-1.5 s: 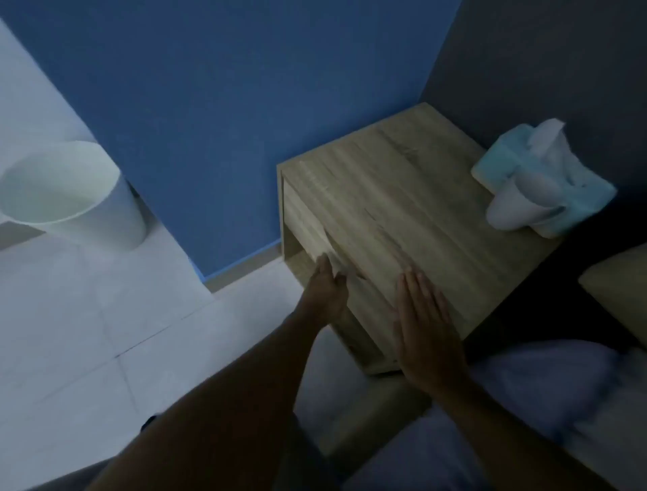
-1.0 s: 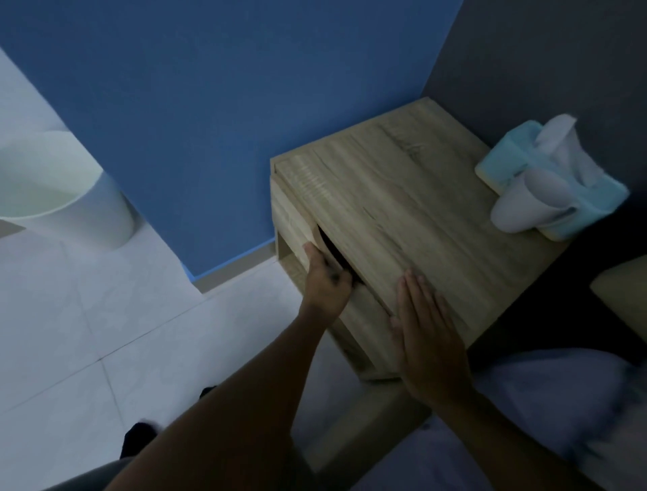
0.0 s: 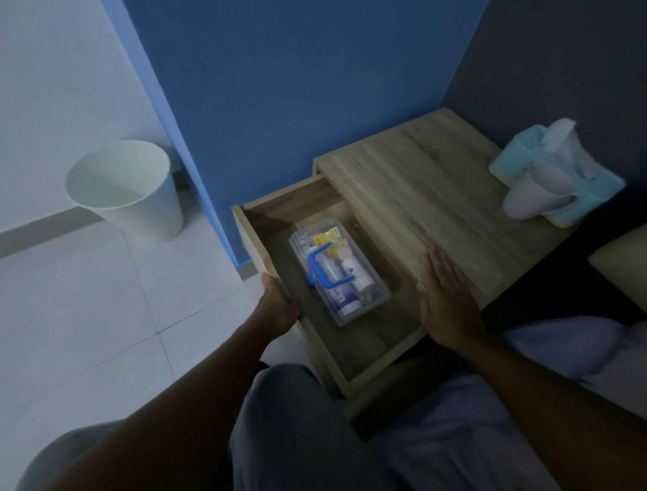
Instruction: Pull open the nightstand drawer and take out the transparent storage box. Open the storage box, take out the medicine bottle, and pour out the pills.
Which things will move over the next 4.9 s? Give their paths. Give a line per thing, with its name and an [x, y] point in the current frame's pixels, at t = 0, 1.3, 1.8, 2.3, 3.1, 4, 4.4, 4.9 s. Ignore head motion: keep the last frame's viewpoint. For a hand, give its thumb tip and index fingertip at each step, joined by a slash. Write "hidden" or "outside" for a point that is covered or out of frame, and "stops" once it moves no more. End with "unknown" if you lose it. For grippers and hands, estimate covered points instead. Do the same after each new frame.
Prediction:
wooden nightstand drawer: [321, 289] [343, 277] stops
transparent storage box with blue handle: [340, 271] [317, 239] [377, 149] [385, 154] [382, 149] [381, 148] [392, 150] [389, 158]
left hand: [305, 298]/[276, 266] [295, 209]/[274, 203] [342, 114]/[317, 106] [359, 123]/[342, 125] [363, 159]/[349, 159] [350, 193]/[342, 158] [354, 202]/[369, 150] [355, 200]/[369, 151]
right hand: [423, 286]/[430, 257] [365, 259]/[365, 268] [433, 157]/[426, 188] [436, 157]/[431, 184] [386, 181]/[428, 152] [391, 182]/[432, 123] [490, 116]/[489, 95] [466, 166]/[497, 142]

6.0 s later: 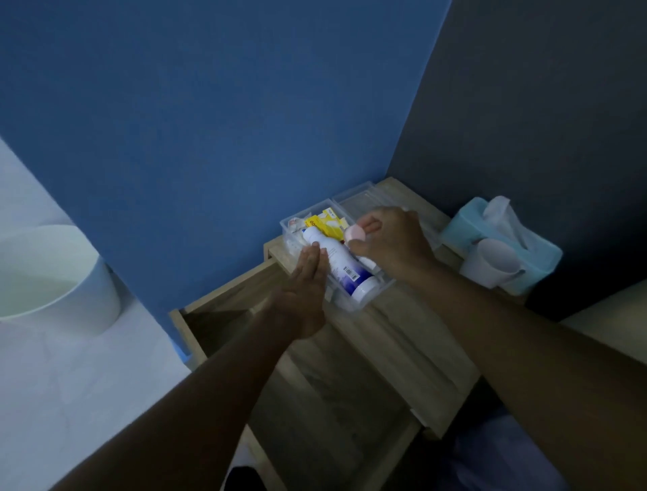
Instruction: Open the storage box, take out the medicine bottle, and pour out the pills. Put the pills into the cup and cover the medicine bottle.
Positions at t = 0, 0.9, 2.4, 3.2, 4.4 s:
small clear pill bottle: [354, 241] [436, 334] [440, 339] [412, 329] [410, 328]
pink bottle cap: [354, 234] [456, 328] [496, 296] [440, 356] [437, 359]
left hand: [317, 307]/[322, 246] [443, 338]/[475, 345] [432, 343]/[444, 323] [419, 331]/[417, 316] [396, 373]/[370, 343]
right hand: [350, 243]/[358, 231] [467, 345]/[456, 317] [484, 315]/[498, 286] [435, 366]/[451, 343] [476, 275]/[508, 238]

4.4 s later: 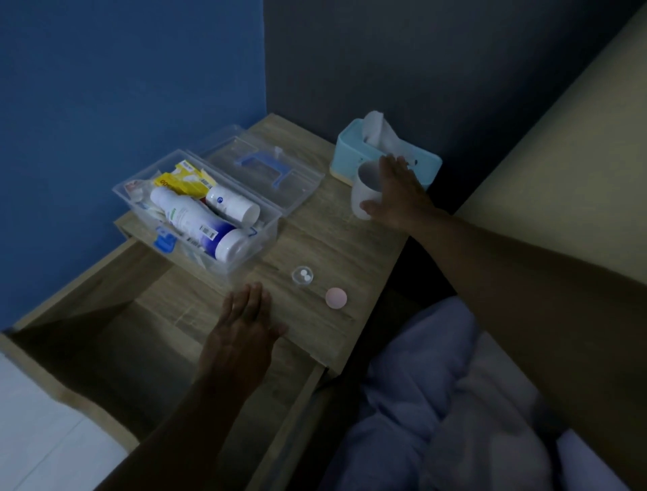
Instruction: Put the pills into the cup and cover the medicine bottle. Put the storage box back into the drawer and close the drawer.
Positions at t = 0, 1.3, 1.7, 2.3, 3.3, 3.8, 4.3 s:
transparent storage box with blue handle: [200, 211] [200, 211] [200, 211] [205, 210] [191, 209] stops
white mug: [370, 190] [334, 243] stops
left hand: [288, 328]/[263, 304] [283, 324]/[268, 279] [191, 288]/[195, 266] [172, 274]/[157, 217] [176, 252]/[155, 234] [157, 225]/[150, 218] [179, 256]/[152, 220]
right hand: [361, 203]/[386, 155] [326, 267]/[337, 206] [267, 191]/[303, 148] [299, 142]/[329, 152] [192, 235]/[188, 190] stops

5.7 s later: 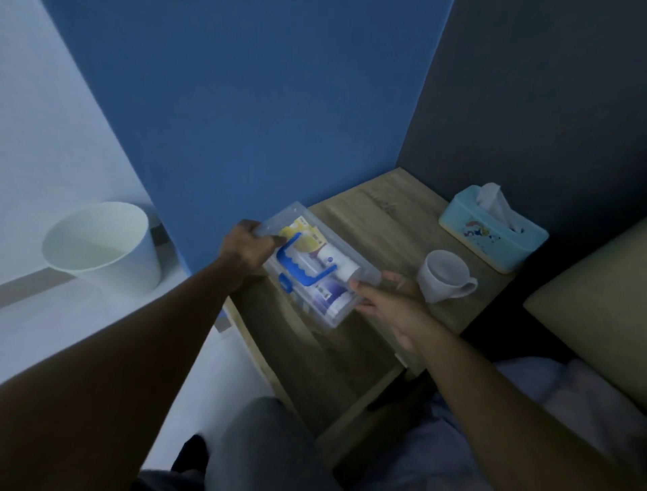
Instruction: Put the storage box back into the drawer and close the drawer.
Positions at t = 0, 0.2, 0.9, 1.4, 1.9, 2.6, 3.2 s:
wooden nightstand drawer: [308, 339] [308, 339] [308, 339] [308, 339] [291, 335] [303, 319] [326, 303]
transparent storage box with blue handle: [315, 263] [304, 294] [310, 323] [310, 324] [306, 325] [306, 325] hidden
left hand: [285, 234]/[262, 227] [278, 266]/[254, 252] [284, 304]/[278, 289] [281, 303]/[275, 287] [261, 334]/[234, 306] [307, 322]/[286, 294] [340, 295]/[311, 278]
right hand: [351, 285]/[373, 272] [337, 321]/[351, 308] [330, 347]/[357, 335] [332, 346]/[365, 326] [379, 347]/[375, 322] [385, 343]/[377, 313] [378, 338]/[375, 311]

